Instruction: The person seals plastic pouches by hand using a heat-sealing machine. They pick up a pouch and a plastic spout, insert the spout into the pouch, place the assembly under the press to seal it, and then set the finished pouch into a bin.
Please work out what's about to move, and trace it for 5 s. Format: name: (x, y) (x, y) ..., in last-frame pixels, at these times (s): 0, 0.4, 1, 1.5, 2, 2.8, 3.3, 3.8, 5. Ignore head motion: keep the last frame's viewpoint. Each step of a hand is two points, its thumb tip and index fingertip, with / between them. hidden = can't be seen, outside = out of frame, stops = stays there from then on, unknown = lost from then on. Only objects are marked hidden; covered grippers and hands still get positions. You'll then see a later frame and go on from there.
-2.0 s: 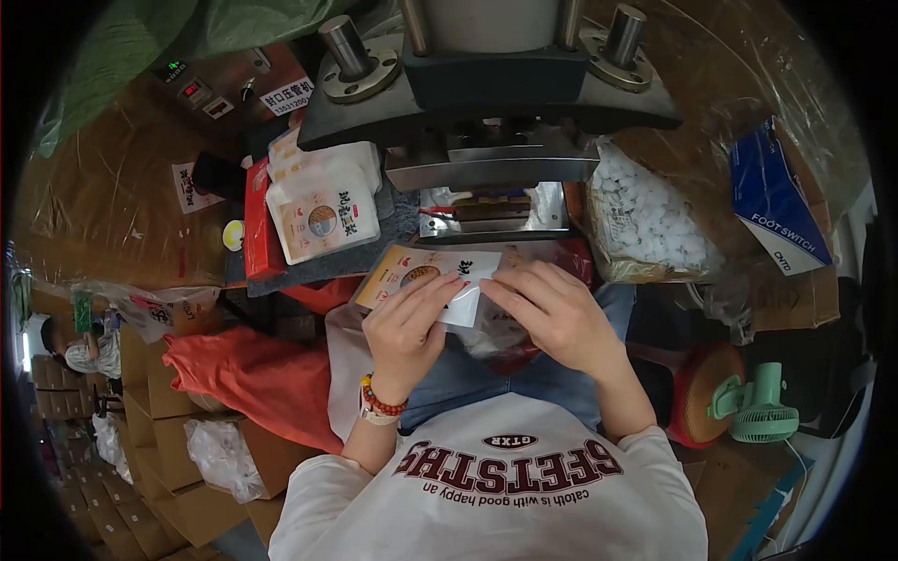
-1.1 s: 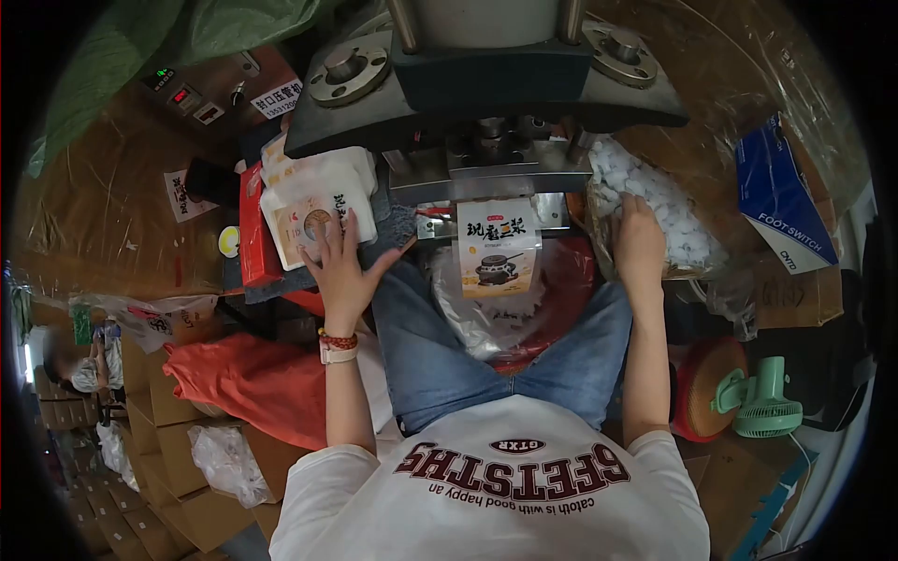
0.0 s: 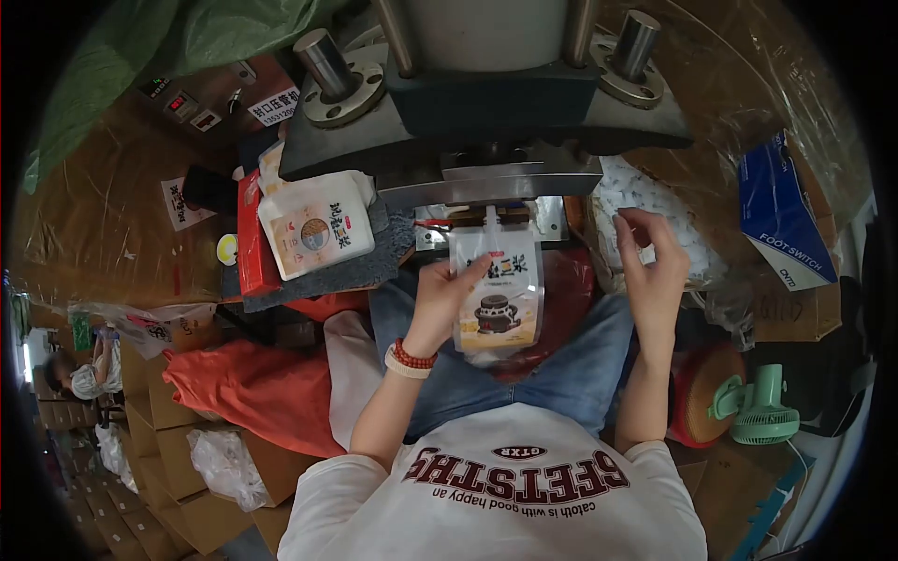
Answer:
printed plastic pouch: (495, 290) (487, 259) (487, 259) hidden hidden hidden hidden hidden hidden
printed plastic pouch: (319, 231) (319, 231) (405, 302) (493, 279) (498, 255) hidden hidden hidden hidden
printed plastic pouch: hidden hidden (316, 233) (316, 233) (315, 228) (478, 301) (495, 271) (491, 265) hidden
printed plastic pouch: hidden hidden hidden hidden hidden (319, 230) (319, 230) (359, 276) (491, 318)
white plastic spout: hidden hidden (461, 312) (491, 216) hidden hidden hidden hidden hidden
white plastic spout: hidden hidden hidden hidden hidden hidden hidden (587, 223) (506, 275)
left hand: (484, 259)/(492, 264) (424, 230)/(406, 219) (408, 333)/(424, 304) (485, 249)/(492, 252) (369, 251)/(336, 219) (483, 314)/(486, 301) (478, 240)/(485, 240) (369, 306)/(375, 276) (478, 326)/(483, 311)
right hand: (619, 228)/(624, 216) (615, 223)/(621, 210) (475, 333)/(472, 302) (634, 212)/(638, 196) (610, 226)/(611, 209) (522, 303)/(515, 253) (606, 223)/(609, 208) (590, 242)/(597, 219) (513, 305)/(523, 241)

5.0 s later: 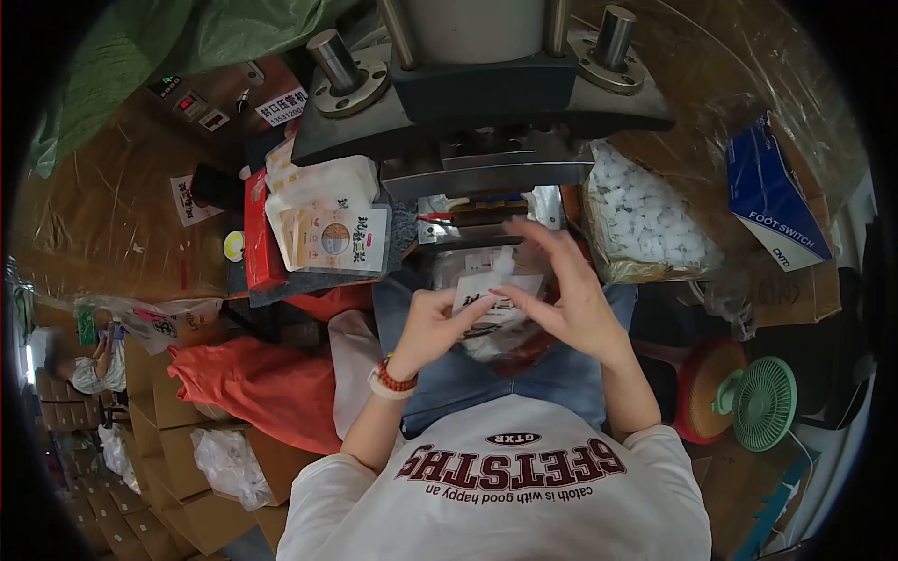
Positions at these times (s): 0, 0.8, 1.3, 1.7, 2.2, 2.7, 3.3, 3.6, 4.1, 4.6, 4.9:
printed plastic pouch: (491, 303) (496, 255) hidden hidden hidden hidden hidden hidden hidden hidden hidden
printed plastic pouch: (338, 238) (347, 256) (413, 295) (496, 315) (491, 253) (491, 253) hidden hidden hidden hidden hidden
printed plastic pouch: hidden hidden (321, 227) (321, 227) (321, 227) (385, 277) (500, 278) (495, 259) (491, 254) hidden hidden
printed plastic pouch: hidden hidden hidden hidden hidden (322, 225) (322, 225) (322, 225) (362, 274) (464, 292) (496, 258)
white plastic spout: hidden hidden (467, 287) (506, 252) hidden hidden hidden hidden hidden hidden hidden
white plastic spout: hidden hidden hidden hidden hidden (505, 279) (497, 212) hidden hidden hidden hidden
white plastic spout: hidden hidden hidden hidden hidden hidden hidden hidden (590, 242) (503, 279) hidden
left hand: (479, 315)/(484, 300) (362, 282)/(359, 252) (421, 312)/(434, 285) (497, 297)/(495, 296) (433, 221)/(418, 208) (393, 301)/(401, 281) (490, 243)/(498, 255) (480, 225)/(487, 232) (375, 302)/(377, 278) (478, 308)/(486, 291) (482, 229)/(490, 233)
right hand: (512, 288)/(520, 225) (622, 200)/(619, 189) (488, 303)/(480, 279) (539, 271)/(546, 226) (608, 215)/(611, 206) (513, 292)/(514, 267) (606, 225)/(617, 206) (609, 216)/(613, 203) (579, 256)/(577, 232) (499, 314)/(494, 270) (613, 209)/(621, 191)

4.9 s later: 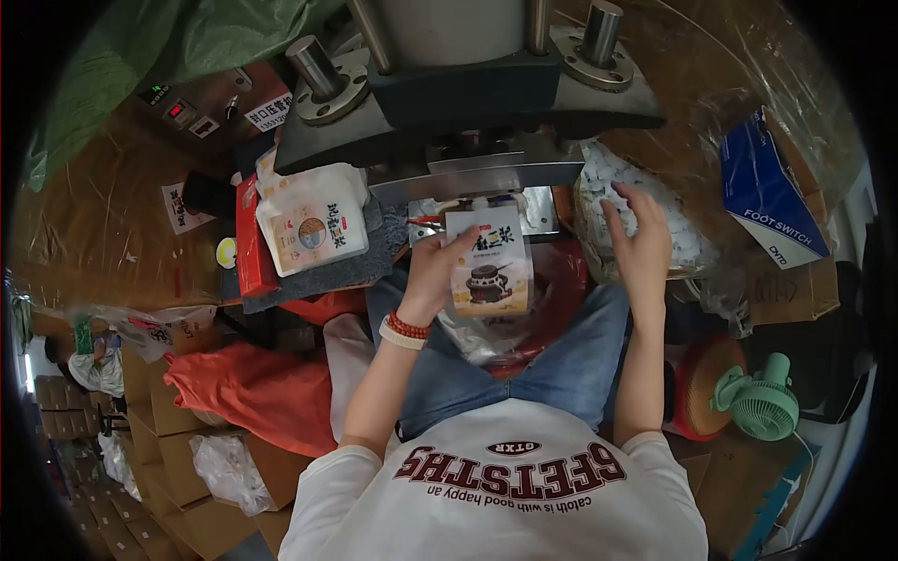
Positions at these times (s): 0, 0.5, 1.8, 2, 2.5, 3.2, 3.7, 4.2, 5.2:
printed plastic pouch: (314, 230) (332, 246) (483, 255) (483, 255) hidden hidden hidden hidden hidden
printed plastic pouch: hidden hidden (312, 233) (331, 253) (404, 302) (489, 295) (487, 256) (407, 280) hidden
printed plastic pouch: hidden hidden hidden hidden (315, 231) (315, 231) (315, 231) (309, 233) (368, 279)
white plastic spout: hidden hidden hidden (593, 227) (459, 306) (507, 269) hidden hidden hidden
left hand: (473, 231)/(480, 236) (370, 283)/(351, 245) (421, 229)/(409, 225) (375, 292)/(359, 253) (419, 328)/(445, 301) (487, 310)/(488, 300) (472, 224)/(480, 231) (336, 198)/(294, 176) (378, 298)/(383, 275)
right hand: (605, 209)/(613, 190) (609, 213)/(610, 192) (600, 219)/(602, 204) (586, 235)/(587, 215) (489, 326)/(470, 303) (504, 300)/(495, 258) (520, 392)/(510, 331) (525, 459)/(508, 446) (524, 297)/(528, 270)

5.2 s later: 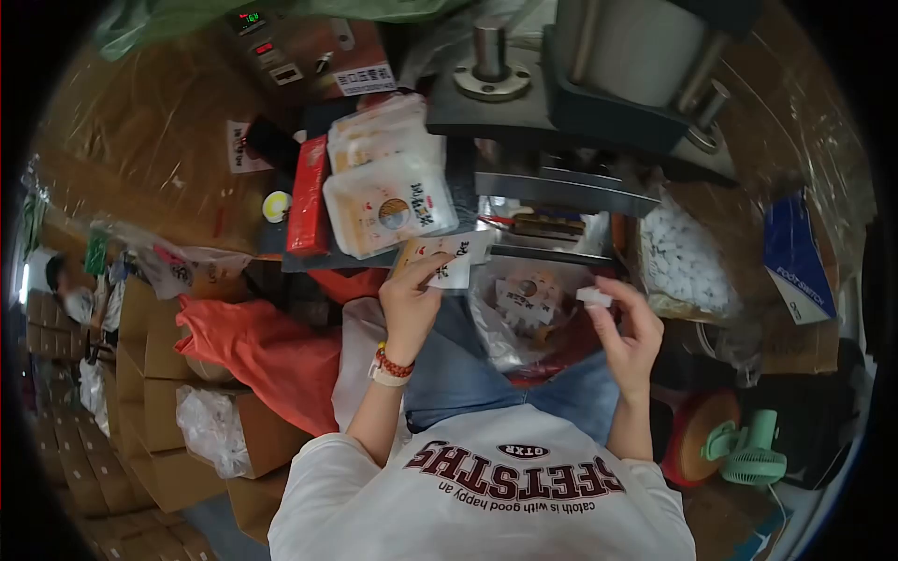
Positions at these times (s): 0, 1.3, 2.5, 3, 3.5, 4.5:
printed plastic pouch: (439, 261) (548, 260) hidden hidden hidden hidden
printed plastic pouch: (396, 210) (422, 234) (564, 266) (568, 263) hidden hidden
printed plastic pouch: hidden hidden (401, 207) (466, 273) (560, 309) (569, 271)
printed plastic pouch: hidden hidden hidden (406, 217) (406, 217) (477, 280)
white plastic spout: hidden hidden hidden (580, 290) (561, 245) hidden
left hand: (440, 282)/(450, 261) (452, 269)/(440, 228) (537, 244)/(538, 249) (454, 293)/(467, 273) (550, 287)/(553, 291) (469, 304)/(492, 283)
right hand: (593, 305)/(603, 281) (653, 244)/(655, 228) (652, 256)/(658, 241) (578, 306)/(583, 279) (632, 274)/(644, 242) (574, 317)/(579, 301)

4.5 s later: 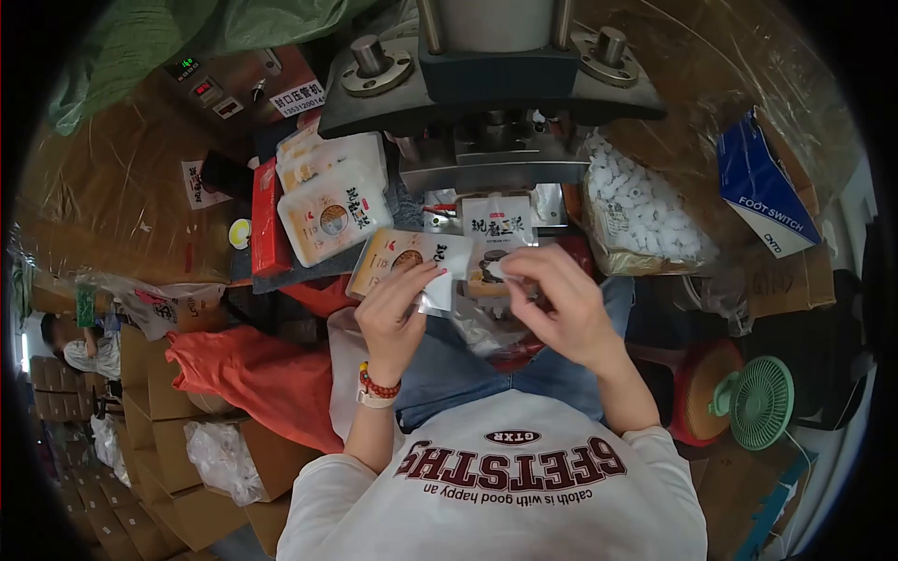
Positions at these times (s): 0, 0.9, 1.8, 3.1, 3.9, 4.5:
printed plastic pouch: (410, 268) (500, 243) hidden hidden hidden hidden
printed plastic pouch: (335, 217) (335, 217) (466, 277) (497, 237) hidden hidden
printed plastic pouch: hidden hidden (340, 212) (439, 273) (500, 245) (498, 211)
printed plastic pouch: hidden hidden hidden (338, 218) (338, 218) (422, 261)
white plastic spout: hidden hidden (507, 259) (498, 212) hidden hidden
left hand: (416, 295)/(432, 269) (478, 218)/(482, 226) (481, 289)/(486, 275) (443, 299)/(460, 275) (483, 225)/(484, 227) (419, 294)/(438, 263)
right hand: (514, 289)/(513, 271) (608, 208)/(613, 183) (508, 282)/(528, 211) (484, 298)/(491, 284) (598, 207)/(602, 189) (484, 289)/(485, 265)

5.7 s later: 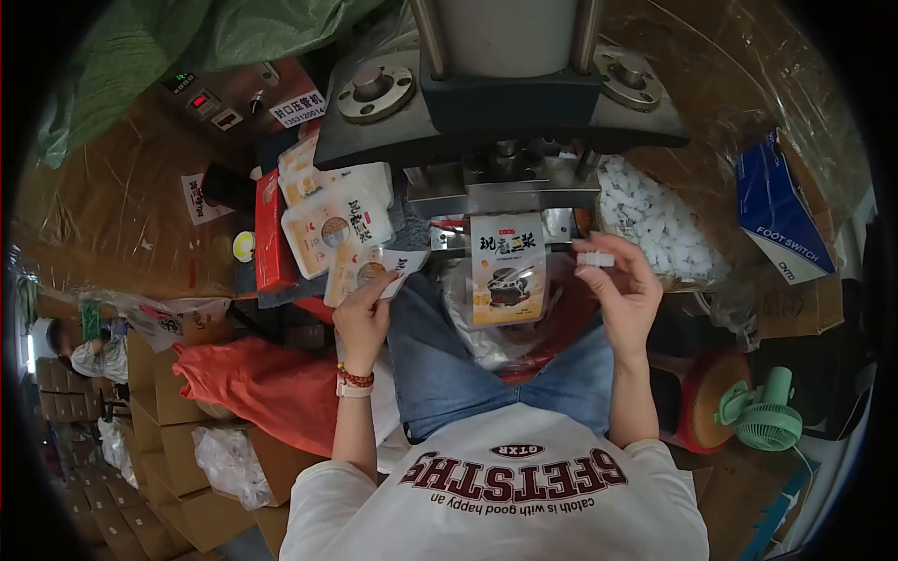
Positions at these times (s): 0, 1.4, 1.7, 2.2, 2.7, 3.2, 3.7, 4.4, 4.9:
printed plastic pouch: (376, 275) (507, 261) (507, 261) hidden hidden hidden hidden hidden hidden
printed plastic pouch: (338, 229) (375, 270) (395, 279) (465, 340) (512, 270) (509, 260) hidden hidden hidden
printed plastic pouch: hidden (338, 229) (338, 229) (338, 229) (338, 229) (363, 267) (452, 334) (508, 261) (508, 261)
printed plastic pouch: hidden hidden hidden hidden hidden (337, 229) (337, 229) (337, 229) (394, 288)
white plastic spout: (595, 259) hidden (505, 230) hidden hidden hidden hidden hidden hidden
white plastic spout: hidden (624, 241) (502, 304) (494, 322) hidden hidden hidden hidden hidden
white plastic spout: hidden hidden hidden hidden hidden (599, 234) (497, 322) hidden hidden
left hand: (384, 304)/(388, 272) (403, 296)/(386, 263) (416, 293)/(410, 272) (450, 340)/(468, 317) (494, 247)/(503, 259) (389, 295)/(389, 268) (461, 331)/(474, 313) (461, 228)/(464, 231) (398, 310)/(412, 280)
right hand: (582, 268)/(590, 243) (618, 243)/(623, 220) (493, 319)/(497, 291) (507, 346)/(509, 313) (622, 219)/(627, 204) (596, 250)/(599, 223) (511, 331)/(502, 299) (616, 224)/(620, 204) (515, 301)/(514, 275)

